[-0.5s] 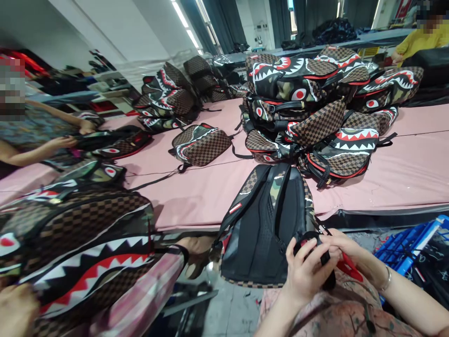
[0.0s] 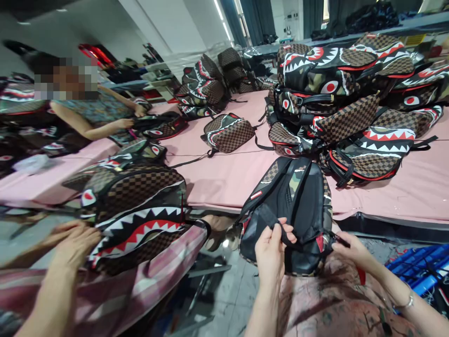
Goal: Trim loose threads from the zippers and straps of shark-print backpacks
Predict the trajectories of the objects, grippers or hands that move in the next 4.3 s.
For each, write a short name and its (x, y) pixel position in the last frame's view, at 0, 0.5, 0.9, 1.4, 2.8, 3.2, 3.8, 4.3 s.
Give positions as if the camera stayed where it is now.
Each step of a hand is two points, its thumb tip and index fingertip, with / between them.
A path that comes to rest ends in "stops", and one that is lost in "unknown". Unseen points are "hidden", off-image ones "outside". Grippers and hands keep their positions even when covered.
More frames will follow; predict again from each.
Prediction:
checkered shark-print backpack with black back panel: (289, 215) (288, 209) (288, 209) (288, 210) (289, 212) (286, 220) (280, 165) (279, 161)
red-handled thread snips: (345, 244) (321, 231) (324, 231) (325, 215) hidden (323, 182) (321, 184) (319, 187)
left hand: (280, 223)/(282, 218) (305, 234)/(305, 236) (307, 232)/(308, 235) (310, 236)/(309, 231) (240, 229)/(253, 231) unknown
right hand: (332, 242)/(335, 247) (313, 238)/(310, 227) (318, 236)/(314, 229) (310, 215)/(318, 219) unknown

